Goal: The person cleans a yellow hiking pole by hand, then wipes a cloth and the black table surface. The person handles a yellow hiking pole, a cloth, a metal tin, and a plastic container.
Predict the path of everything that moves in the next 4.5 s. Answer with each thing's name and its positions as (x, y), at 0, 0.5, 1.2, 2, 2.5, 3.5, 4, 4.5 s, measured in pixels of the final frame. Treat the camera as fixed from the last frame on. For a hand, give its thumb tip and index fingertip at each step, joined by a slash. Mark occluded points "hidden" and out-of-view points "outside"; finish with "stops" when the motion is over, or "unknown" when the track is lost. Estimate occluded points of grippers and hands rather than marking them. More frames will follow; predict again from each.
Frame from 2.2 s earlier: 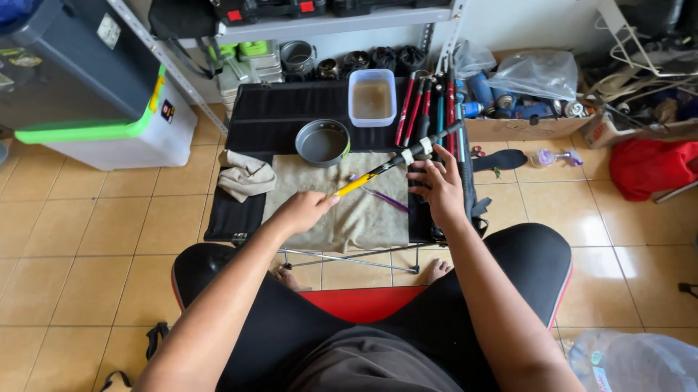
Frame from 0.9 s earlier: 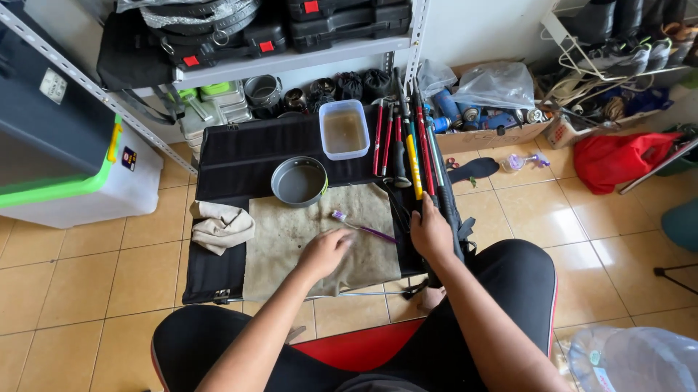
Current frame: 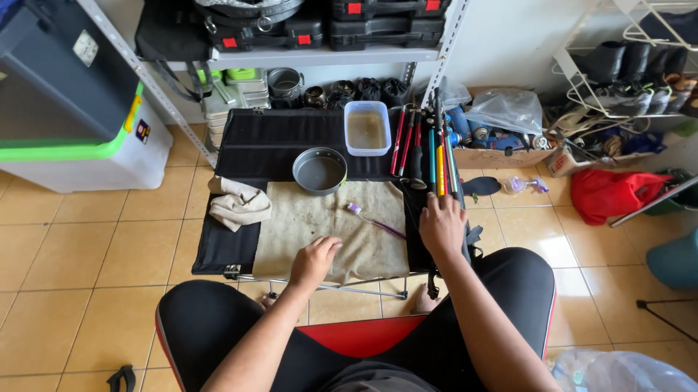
purple toothbrush: (377, 222) (377, 222) (374, 222) (380, 177) (365, 187) stops
clear plastic container: (366, 128) (366, 128) (366, 128) (366, 128) (366, 128) (321, 106) (265, 124) (262, 126)
left hand: (338, 246)/(341, 242) (378, 227)/(378, 208) (299, 227)/(307, 219) (264, 228)/(259, 211) (265, 224)/(258, 203) (259, 214)/(261, 205) stops
right hand: (425, 211)/(431, 194) (372, 219)/(368, 203) (387, 233)/(385, 226) (394, 193)/(394, 185) (378, 148)/(394, 148) (346, 122)/(343, 121) (288, 136)/(294, 134) (287, 136)/(292, 140)

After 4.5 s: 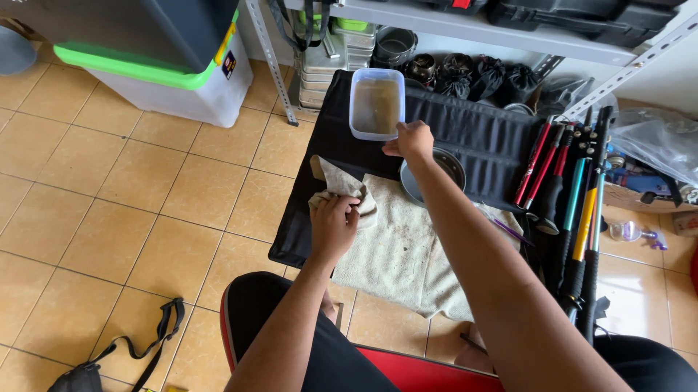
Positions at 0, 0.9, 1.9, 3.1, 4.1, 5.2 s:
yellow hiking pole: (582, 237) (582, 237) (582, 237) (582, 237) (579, 233) (573, 221)
round metal tin: (436, 176) (452, 118) stops
bunch of short red pole sections: (546, 166) (546, 166) (556, 185) (553, 166) stops
left hand: (354, 210)/(358, 205) (366, 205)/(363, 204) (384, 229)/(397, 228) (412, 264)/(419, 258) (418, 254)/(425, 252) (424, 264)/(432, 263)
right hand: (404, 124)/(405, 128) (458, 136)/(464, 134) (540, 200)/(549, 190) (533, 184)/(550, 175) (569, 218)/(601, 210) (562, 226)/(577, 223)

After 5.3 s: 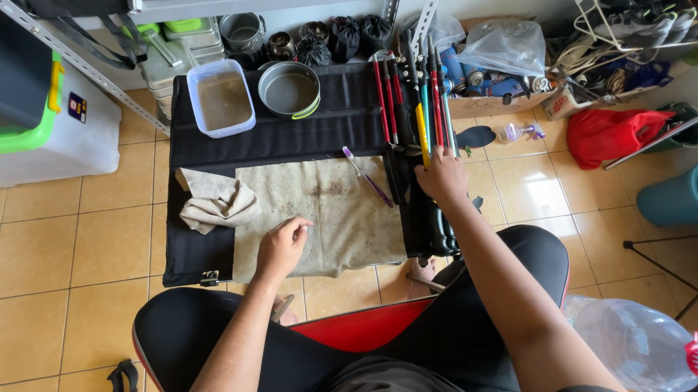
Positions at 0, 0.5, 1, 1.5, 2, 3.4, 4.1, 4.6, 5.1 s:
yellow hiking pole: (425, 152) (420, 160) (423, 158) (419, 159) (413, 159) (415, 152) stops
purple toothbrush: (368, 177) (368, 177) (368, 177) (368, 177) (368, 177) (361, 169) (386, 134) (399, 124) (405, 129)
small crumpled beige rag: (217, 200) (217, 200) (217, 200) (217, 200) (217, 200) (214, 195) (205, 198) (194, 194) (194, 204)
left hand: (303, 231)/(311, 228) (325, 236)/(332, 234) (315, 240)/(322, 238) (316, 240)/(324, 238) (310, 240)/(318, 237) (226, 220)/(218, 201) (207, 217)/(204, 206) (238, 203)/(235, 203) (244, 181)/(240, 167)
right hand: (419, 167)/(436, 156) (409, 192)/(425, 174) (412, 190)/(427, 171) (410, 191)/(422, 172) (406, 186)/(416, 172) (374, 198)/(373, 197) (407, 159)/(408, 164) (409, 142)/(408, 137) (381, 160)/(376, 155)

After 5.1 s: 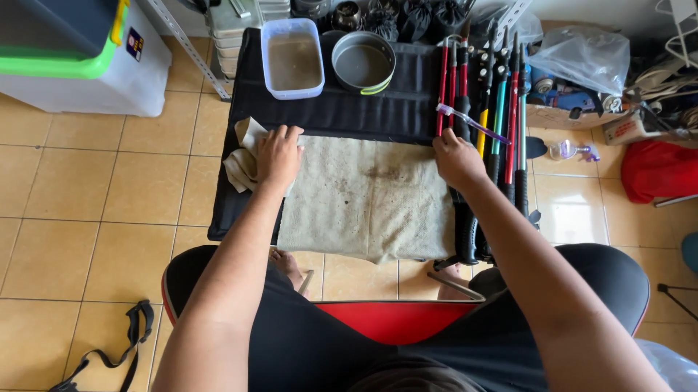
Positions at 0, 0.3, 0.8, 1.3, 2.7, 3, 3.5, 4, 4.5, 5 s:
large stained beige cloth: (369, 197) (367, 197) (359, 184) (363, 223) (360, 231) (362, 228) (360, 221) (370, 193) (367, 216) (368, 215)
left hand: (300, 149)/(299, 134) (294, 145)/(292, 142) (280, 135)/(278, 130) (270, 245)/(272, 243) (277, 210)/(269, 208) (286, 214)/(265, 205) (269, 205)/(273, 190) (266, 175)/(271, 175) (294, 207)/(278, 206) (301, 222)/(292, 212)
right hand: (443, 154)/(439, 148) (433, 154)/(436, 147) (429, 131)/(431, 125) (436, 245)/(438, 244) (438, 209)/(436, 201) (439, 208)/(439, 201) (443, 196)/(439, 193) (469, 183)/(465, 178) (432, 205)/(443, 187) (441, 199)/(447, 167)

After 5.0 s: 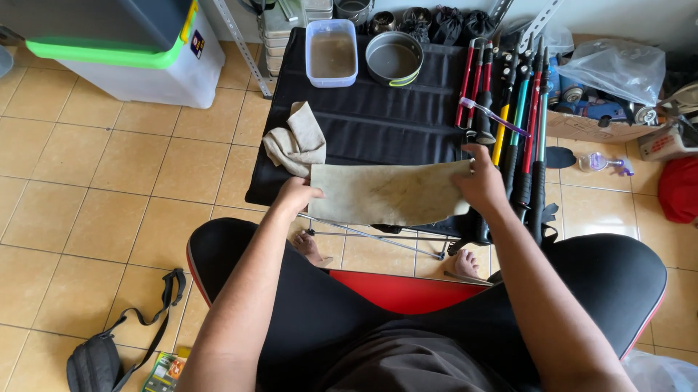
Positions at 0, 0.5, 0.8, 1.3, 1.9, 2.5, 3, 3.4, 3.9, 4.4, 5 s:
large stained beige cloth: (388, 194) (338, 197) (339, 195) (344, 193) (352, 191) (417, 201) (404, 206) (400, 172) (412, 180) (430, 203) (404, 194)
left hand: (327, 195)/(320, 188) (329, 179)/(313, 184) (312, 177)/(305, 179) (312, 173)/(307, 173) (333, 188)/(313, 173) (387, 188)/(381, 157) (398, 175)/(395, 178) (385, 155)/(382, 147) (389, 155)/(379, 133) (396, 197)/(391, 183) (377, 165)/(376, 163)
right hand: (457, 177)/(464, 149) (372, 188)/(374, 170) (372, 195)/(383, 174) (385, 167)/(384, 163) (379, 183)/(389, 180) (415, 180)/(400, 179) (415, 192)/(400, 182) (435, 167)/(435, 158) (447, 164)/(448, 150) (446, 177)/(441, 173) (419, 183)/(409, 176)

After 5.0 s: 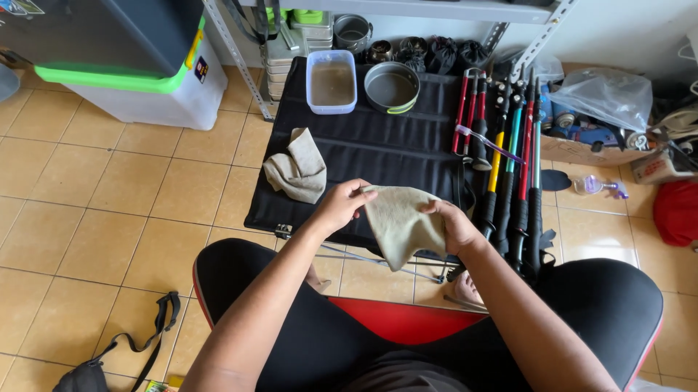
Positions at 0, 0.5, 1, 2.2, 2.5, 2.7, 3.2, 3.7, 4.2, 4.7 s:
large stained beige cloth: (404, 222) (403, 179) (417, 148) (395, 148) (422, 153) (429, 160) (362, 175) (435, 196) (351, 200) (422, 207)
left hand: (376, 193)/(375, 190) (329, 171)/(342, 168) (313, 151)/(310, 133) (313, 154)/(311, 136) (314, 153)/(311, 136) (314, 154)/(311, 136) (313, 156)/(311, 136) (314, 161)/(310, 139) (284, 161)/(279, 147) (285, 164)/(278, 155)
right hand: (418, 212)/(408, 205) (419, 158)/(417, 152) (390, 155)/(396, 134) (391, 145)/(387, 137) (420, 150)/(418, 143) (427, 157)/(426, 150) (342, 201)/(330, 178) (423, 213)/(408, 196) (320, 218)/(309, 195) (412, 222)/(399, 207)

